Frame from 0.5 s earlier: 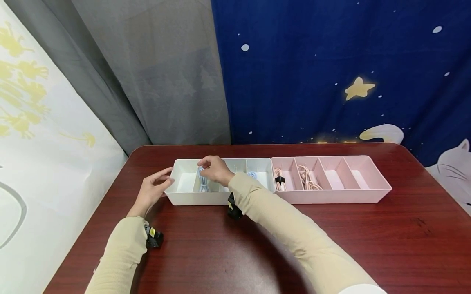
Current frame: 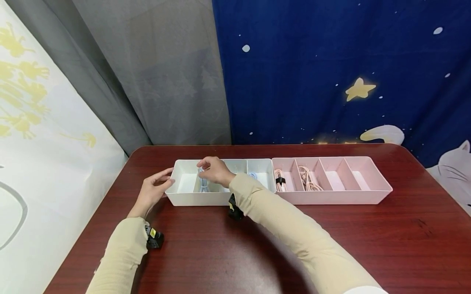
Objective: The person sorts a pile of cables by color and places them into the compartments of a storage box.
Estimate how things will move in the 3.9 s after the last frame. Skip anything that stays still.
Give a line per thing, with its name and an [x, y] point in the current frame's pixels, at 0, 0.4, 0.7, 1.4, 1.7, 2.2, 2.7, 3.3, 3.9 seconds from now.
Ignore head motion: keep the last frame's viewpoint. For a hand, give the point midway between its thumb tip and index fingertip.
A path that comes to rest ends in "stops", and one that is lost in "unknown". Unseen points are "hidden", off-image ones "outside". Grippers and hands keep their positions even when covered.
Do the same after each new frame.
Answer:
right hand: [193, 171] [194, 171] [194, 171] [194, 170] [194, 171] [198, 175] [197, 187] [214, 197] [232, 197]

